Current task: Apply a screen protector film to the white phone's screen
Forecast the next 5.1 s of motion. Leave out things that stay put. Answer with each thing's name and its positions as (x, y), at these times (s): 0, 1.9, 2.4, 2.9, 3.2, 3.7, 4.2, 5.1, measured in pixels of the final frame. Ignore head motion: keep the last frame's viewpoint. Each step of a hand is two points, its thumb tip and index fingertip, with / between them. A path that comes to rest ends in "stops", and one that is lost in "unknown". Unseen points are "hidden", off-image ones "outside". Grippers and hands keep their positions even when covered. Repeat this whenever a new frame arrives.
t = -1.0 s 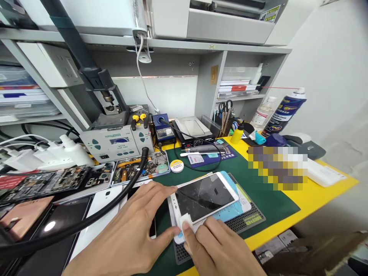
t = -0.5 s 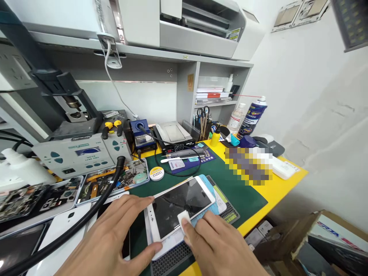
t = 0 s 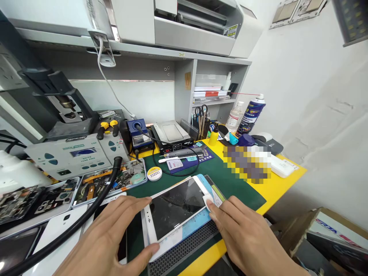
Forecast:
white smartphone: (177, 209) hidden hidden hidden (175, 205) (170, 215) stops
small white cleaning wipe: (208, 201) (209, 192) (200, 181) (195, 175) (199, 182) (204, 209) (199, 209) (169, 185)
right hand: (217, 218)/(206, 203) (215, 200)/(212, 211) (204, 183)/(207, 196) (201, 176)/(211, 189) (204, 181)/(219, 193) (214, 219)/(212, 232) (211, 222)/(198, 223) (176, 189)/(179, 198)

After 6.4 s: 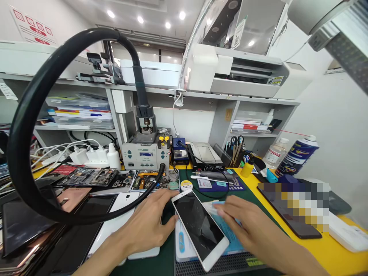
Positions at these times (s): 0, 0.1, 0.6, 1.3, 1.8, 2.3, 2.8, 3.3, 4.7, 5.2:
small white cleaning wipe: (215, 205) (226, 230) (228, 236) (225, 233) (222, 230) (218, 225) (208, 211) (192, 192) (232, 236) (238, 252)
left hand: (173, 214)/(180, 194) (173, 214)/(180, 194) (176, 213)/(181, 198) (176, 215)/(181, 201) (176, 215)/(181, 202) (175, 215)/(181, 201) (175, 215)/(181, 202) (175, 215)/(181, 203) (180, 213)/(179, 196) (193, 202)/(197, 195)
right hand: (221, 210)/(221, 222) (236, 233)/(228, 235) (247, 256)/(230, 239) (242, 257)/(223, 243) (238, 250)/(222, 244) (233, 244)/(218, 241) (219, 221)/(216, 231) (198, 195)/(201, 207) (246, 251)/(229, 242) unknown

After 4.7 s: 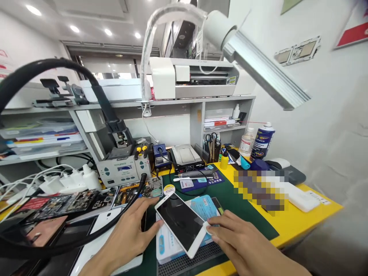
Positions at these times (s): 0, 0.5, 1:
white smartphone: (182, 222) (178, 223) (188, 228)
small white cleaning wipe: (206, 225) (208, 239) (212, 256)
left hand: (159, 217)/(160, 201) (170, 204)/(175, 196) (178, 223)/(182, 201)

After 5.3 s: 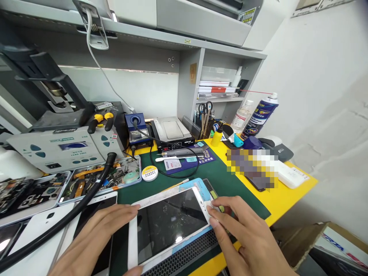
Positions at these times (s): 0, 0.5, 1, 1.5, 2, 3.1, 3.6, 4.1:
white smartphone: (171, 223) (171, 222) (170, 222) (169, 223) (163, 224) (170, 221) (172, 214) (171, 218)
small white cleaning wipe: (208, 207) (202, 201) (196, 188) (182, 188) (146, 203) (126, 246) (129, 260) (145, 257)
right hand: (218, 220)/(205, 215) (211, 211)/(198, 209) (203, 195)/(195, 198) (191, 195)/(186, 199) (155, 216)/(152, 220) (134, 266)/(132, 262) outside/(137, 265) (150, 272)/(148, 266)

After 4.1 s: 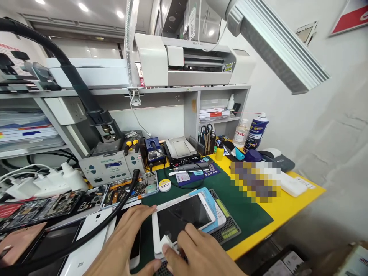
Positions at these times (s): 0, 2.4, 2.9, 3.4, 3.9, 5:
small white cleaning wipe: (166, 243) (203, 193) (192, 193) (162, 206) (153, 211) (158, 247)
right hand: (170, 253)/(168, 250) (205, 193)/(207, 206) (197, 196)/(194, 204) (169, 211)/(165, 217) (156, 220)/(157, 226) (162, 253)/(162, 252)

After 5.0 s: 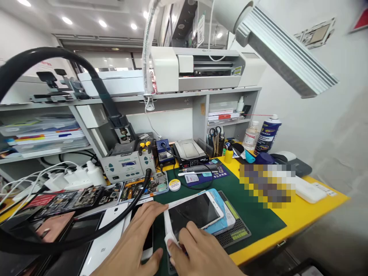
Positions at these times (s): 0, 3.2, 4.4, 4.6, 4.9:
small white cleaning wipe: (170, 241) (198, 193) (165, 216) (166, 227) (170, 241)
left hand: (152, 245)/(166, 207) (167, 236)/(168, 207) (162, 240)/(167, 206) (161, 246)/(168, 207) (157, 252)/(170, 208)
right hand: (174, 247)/(173, 246) (202, 198)/(200, 205) (167, 234)/(168, 233) (170, 244)/(167, 241) (172, 258)/(170, 250)

